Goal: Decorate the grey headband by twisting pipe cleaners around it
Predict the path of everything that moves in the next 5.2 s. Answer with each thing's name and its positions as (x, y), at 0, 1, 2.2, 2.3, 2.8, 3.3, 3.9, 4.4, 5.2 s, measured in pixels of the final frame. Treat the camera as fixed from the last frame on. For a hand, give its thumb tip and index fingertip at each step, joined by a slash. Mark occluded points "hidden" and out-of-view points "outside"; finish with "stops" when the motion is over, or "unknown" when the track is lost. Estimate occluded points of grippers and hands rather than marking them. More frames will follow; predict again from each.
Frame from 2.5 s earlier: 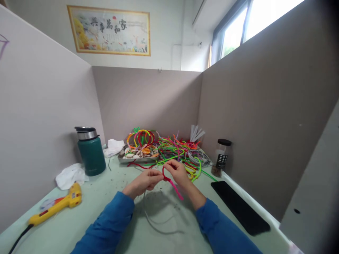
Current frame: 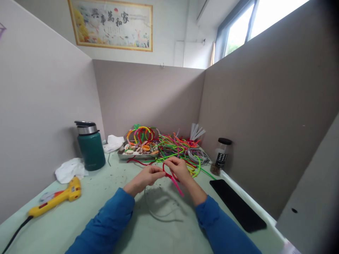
red pipe cleaner: (164, 170) (159, 167) (163, 181) (163, 181) (162, 184) stops
left hand: (166, 172)/(165, 177) (158, 161)/(154, 164) (156, 162)/(152, 168) (156, 162)/(152, 168) (157, 164)/(155, 170) (158, 165)/(155, 172) (158, 167)/(152, 172) (157, 166)/(155, 171) (158, 166)/(155, 171)
right hand: (166, 161)/(165, 164) (162, 169)/(161, 173) (156, 174)/(156, 179) (156, 175)/(156, 180) (154, 178)/(155, 183) (152, 180)/(155, 185) (152, 181)/(154, 187) (153, 177)/(155, 187) (153, 177)/(156, 188)

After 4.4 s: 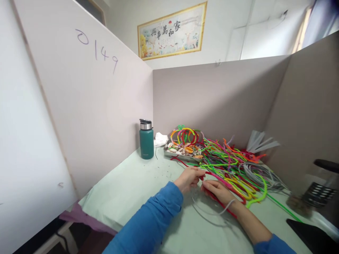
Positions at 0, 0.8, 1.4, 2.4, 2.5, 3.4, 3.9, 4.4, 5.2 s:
red pipe cleaner: (212, 195) (212, 196) (212, 196) (211, 195) (211, 195) (207, 194) (205, 193) (209, 188) (218, 189)

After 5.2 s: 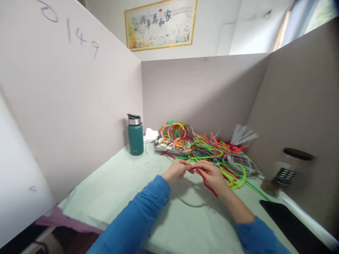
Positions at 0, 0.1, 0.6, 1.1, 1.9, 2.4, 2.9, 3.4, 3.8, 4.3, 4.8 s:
red pipe cleaner: (204, 180) (199, 183) (197, 181) (198, 182) (201, 188) (204, 181) (211, 177) (214, 165) (207, 162) (206, 163) (205, 165)
left hand: (196, 166)/(194, 169) (195, 166)/(193, 167) (193, 167)/(193, 166) (195, 167)/(193, 169) (197, 167)/(192, 169) (198, 168)/(195, 172) (199, 169)/(196, 175) (202, 170)/(197, 176) (200, 171)/(195, 175) stops
right hand: (196, 168)/(193, 168) (197, 168)/(194, 165) (195, 171)/(192, 167) (195, 171)/(193, 170) (196, 172)/(196, 170) (197, 170)/(198, 173) (197, 169)/(197, 170) (199, 165)/(199, 169) (198, 165)/(201, 171) stops

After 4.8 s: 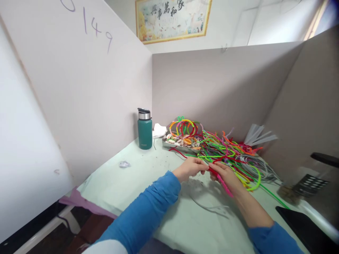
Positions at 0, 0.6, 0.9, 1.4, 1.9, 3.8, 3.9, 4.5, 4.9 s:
grey headband with pink-wrapped end: (190, 195) (190, 195) (190, 195) (191, 195) (188, 196) (203, 203) (197, 201) (185, 190) (187, 190)
red pipe cleaner: (216, 164) (214, 167) (214, 167) (215, 169) (212, 169) (216, 174) (213, 168) (204, 161) (205, 161)
left hand: (209, 168)/(204, 172) (210, 168)/(205, 172) (209, 167)/(204, 172) (211, 168)/(206, 172) (210, 171)/(205, 174) (215, 166)/(210, 171) (211, 165)/(208, 171) (203, 164)/(200, 166) (200, 167)/(203, 165)
right hand: (209, 164)/(212, 172) (209, 164)/(212, 171) (209, 164)/(212, 172) (211, 164)/(213, 170) (207, 167)/(207, 174) (213, 168)/(213, 175) (210, 168)/(210, 173) (206, 169)/(204, 173) (207, 168)/(206, 173)

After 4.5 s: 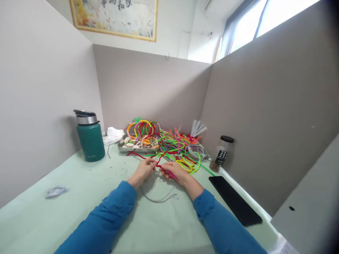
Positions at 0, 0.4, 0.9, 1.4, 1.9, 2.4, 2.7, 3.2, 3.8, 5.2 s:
red pipe cleaner: (159, 159) (160, 159) (162, 162) (163, 163) (161, 168) (159, 167) (157, 166) (159, 168) (157, 167) (160, 178)
right hand: (161, 166)/(161, 171) (162, 165)/(162, 170) (162, 165)/(162, 170) (164, 165)/(162, 169) (163, 166)/(163, 169) (168, 157)/(162, 164) (165, 160)/(162, 163) (160, 169)/(160, 172) (158, 171)/(158, 173) (161, 170)/(159, 166)

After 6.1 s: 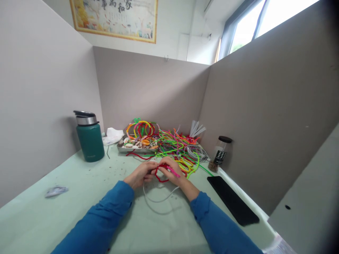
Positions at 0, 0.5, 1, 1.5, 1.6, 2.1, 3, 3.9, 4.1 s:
red pipe cleaner: (157, 177) (157, 176) (158, 181) (158, 185) (158, 185) (154, 179) (154, 162) (151, 157) (151, 157)
left hand: (159, 165)/(156, 168) (159, 166)/(160, 167) (159, 166)/(158, 167) (156, 171)/(157, 169) (155, 172)/(157, 169) (156, 169)/(158, 170) stops
right hand: (160, 167)/(159, 166) (160, 165)/(160, 165) (164, 161)/(161, 165) (160, 169)/(159, 171) (161, 169)/(159, 171) (160, 169)/(160, 171) (159, 168)/(159, 172) stops

